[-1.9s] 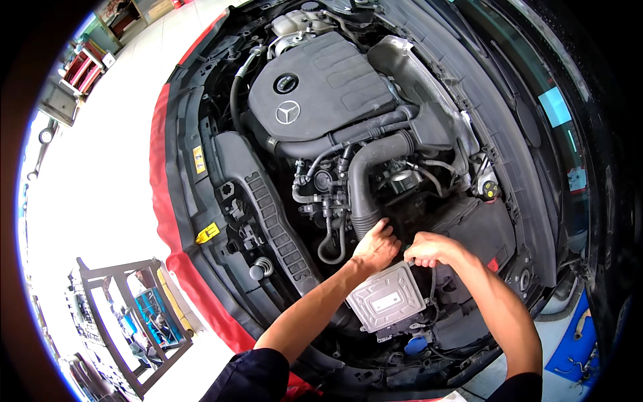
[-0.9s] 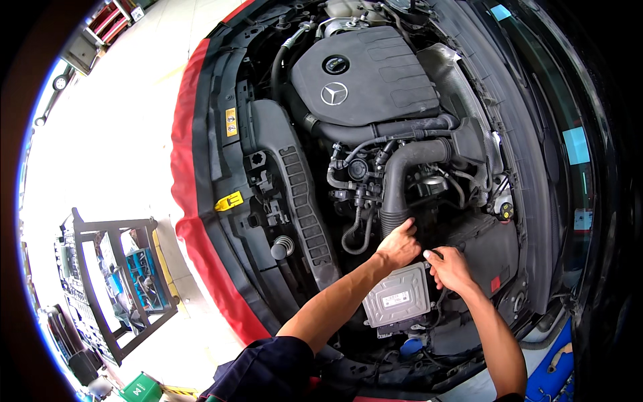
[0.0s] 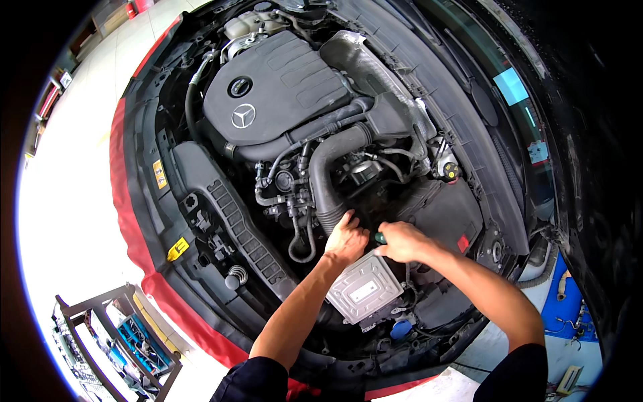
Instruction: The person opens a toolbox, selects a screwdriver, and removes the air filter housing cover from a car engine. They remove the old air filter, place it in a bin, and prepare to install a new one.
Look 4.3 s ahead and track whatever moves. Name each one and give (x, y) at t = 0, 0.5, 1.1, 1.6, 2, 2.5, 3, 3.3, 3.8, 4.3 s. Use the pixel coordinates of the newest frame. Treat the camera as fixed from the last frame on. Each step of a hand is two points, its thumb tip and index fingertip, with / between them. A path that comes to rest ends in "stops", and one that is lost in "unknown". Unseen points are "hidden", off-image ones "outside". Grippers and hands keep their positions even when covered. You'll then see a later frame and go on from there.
left hand: (363, 241)/(361, 237) (366, 242)/(361, 239) (356, 238)/(353, 234) (354, 238)/(349, 235) (359, 235)/(350, 230) (360, 235)/(355, 231) (360, 238)/(353, 233) (359, 236)/(354, 231) (360, 234)/(351, 229) (355, 233)/(344, 225)
right hand: (379, 243)/(390, 242) (383, 242)/(395, 241) (374, 247)/(370, 235) (366, 241)/(366, 226) (370, 241)/(375, 230) (380, 246)/(374, 242) (373, 247)/(373, 236) (377, 243)/(374, 235) (373, 239)/(373, 229) (374, 238)/(371, 233)

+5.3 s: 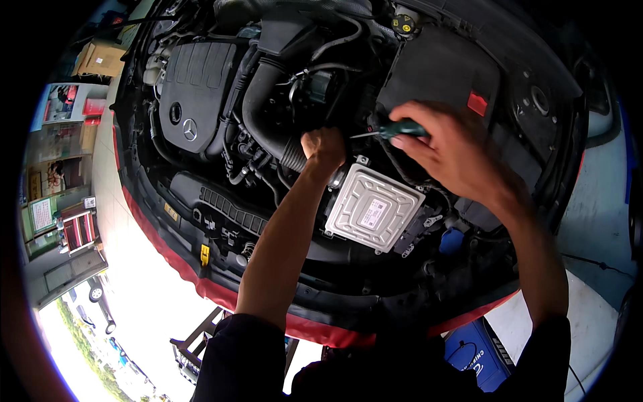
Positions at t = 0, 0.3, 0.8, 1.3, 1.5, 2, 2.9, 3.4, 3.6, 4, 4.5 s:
green-handled screwdriver: (394, 131) (493, 217) (451, 262) (436, 252) (435, 262) (455, 261) (448, 253) (445, 253) (452, 250) (446, 254) (447, 256)
air filter housing cover with silver control module: (374, 209) (374, 209) (374, 209) (374, 207) (372, 210) (379, 205) (391, 202) (380, 207) (408, 177) (403, 180) (403, 181)
pleated air filter with orange rim: hidden hidden hidden hidden hidden hidden (377, 246) (377, 246) (377, 246) (383, 222) (387, 219)
left hand: (333, 151)/(334, 148) (334, 145)/(331, 143) (334, 148)/(328, 148) (334, 236)/(322, 218) (331, 233)/(321, 222) (330, 238)/(322, 225) (351, 226)/(345, 218) (339, 237)/(320, 221) (375, 243)/(362, 224) (358, 207)/(348, 191) (359, 195)/(345, 179)
right hand: (402, 138)/(403, 120) (509, 234)/(512, 217) (442, 237)/(440, 228) (433, 210)/(432, 215) (433, 218)/(439, 218) (452, 216)/(453, 216) (446, 240)/(433, 240) (443, 227)/(423, 223) (451, 223)/(430, 221) (445, 226)/(424, 225) (445, 227)/(423, 226)

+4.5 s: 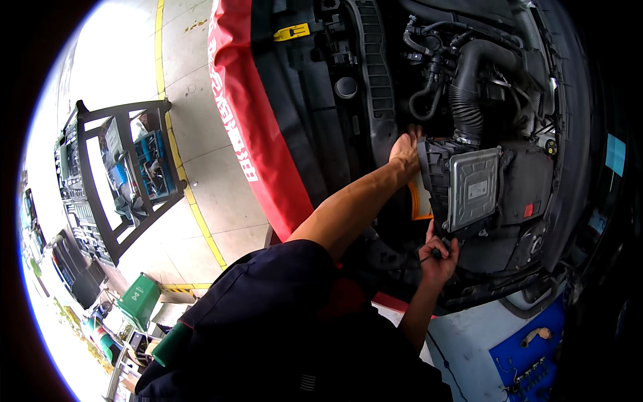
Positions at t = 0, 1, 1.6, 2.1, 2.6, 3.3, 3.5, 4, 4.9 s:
green-handled screwdriver: (433, 254) (423, 259) (432, 269) (413, 260) (388, 269) hidden hidden hidden hidden
pleated air filter with orange rim: (421, 189) (420, 195) (422, 190) (416, 166) stops
left hand: (418, 153)/(420, 133) (421, 158)/(423, 139) (425, 167)/(426, 150) (440, 187)/(440, 180) (442, 188)/(440, 186) (450, 185)/(441, 186) (451, 189)/(446, 186) stops
right hand: (457, 238)/(434, 220) (453, 243)/(430, 222) (462, 252)/(436, 232) (447, 247)/(428, 223) (411, 238)/(406, 227) (426, 218)/(422, 215) (431, 219)/(427, 221) (431, 222)/(424, 209) (419, 226)/(411, 218)

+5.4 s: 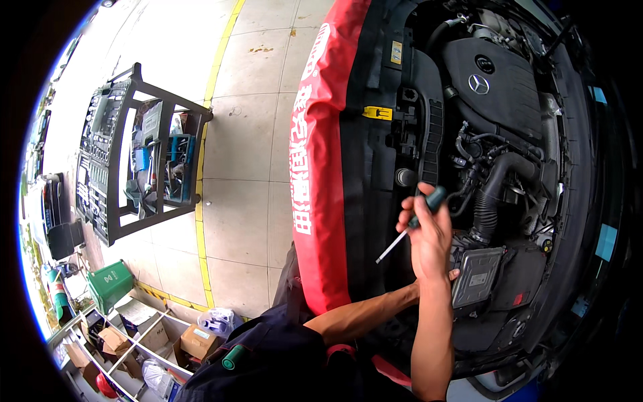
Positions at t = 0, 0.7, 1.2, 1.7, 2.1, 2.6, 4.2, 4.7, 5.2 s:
green-handled screwdriver: (413, 222) (354, 172) stops
air filter housing cover with silver control module: (474, 276) (471, 282) (469, 283) (468, 283) (469, 284) (469, 285) (449, 280) (454, 277) (454, 277)
pleated air filter with orange rim: (430, 255) (431, 252) (435, 262) (436, 260) (436, 267) (437, 265) (216, 290) (246, 321) (257, 306)
left hand: (455, 279)/(454, 276) (460, 277)/(453, 265) (434, 284)/(425, 266) (436, 275)/(422, 261) (432, 271)/(425, 262) (433, 266)/(426, 266) (220, 334)/(214, 336) (260, 350)/(260, 355) (214, 334)/(212, 325)
right hand: (422, 199)/(421, 184) (441, 251)/(444, 231) (442, 249)/(447, 239) (443, 247)/(446, 236) (444, 247)/(446, 235) (444, 248)/(447, 237) (444, 247)/(452, 225) (312, 318)/(310, 301) (270, 338)/(268, 314)

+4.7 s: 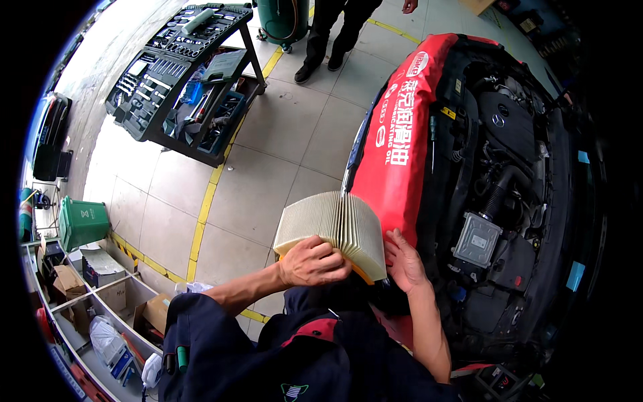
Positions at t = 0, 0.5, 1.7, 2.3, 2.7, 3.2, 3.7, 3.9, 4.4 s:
green-handled screwdriver: (433, 139) (433, 139) (433, 139) (433, 139) (401, 95) (191, 52) (178, 65) hidden hidden
pleated air filter with orange rim: (332, 231) (343, 222) (156, 126) (123, 101) (108, 85) (154, 110) (157, 110) (153, 112) (109, 210)
left hand: (341, 267)/(348, 266) (271, 252)/(271, 241) (130, 151)/(127, 142) (100, 112)/(93, 104) (97, 99)/(88, 89) (138, 125)/(137, 118) (172, 199)/(172, 202) (186, 220)/(192, 224) (169, 235)/(181, 234)
right hand: (401, 232)/(383, 232) (371, 240)/(365, 220) (383, 158)/(387, 157) (429, 153)/(439, 154) (399, 107)/(407, 107) (201, 56)/(203, 49) (186, 67)/(189, 57) (161, 104)/(177, 94) (110, 190)/(117, 181)

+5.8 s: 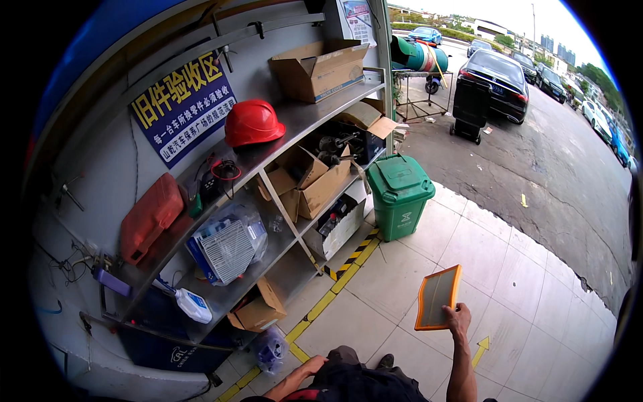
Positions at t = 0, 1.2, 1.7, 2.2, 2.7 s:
pleated air filter with orange rim: (438, 298) (408, 165) (402, 176) stops
left hand: (332, 370)/(330, 369) (383, 262)/(380, 261) (401, 255)/(396, 254) (399, 259)/(392, 264) (381, 273)/(373, 273)
right hand: (447, 307)/(455, 308) (414, 169)/(412, 162) (422, 196)/(418, 192) (438, 198)/(437, 196) (437, 190)/(437, 188)

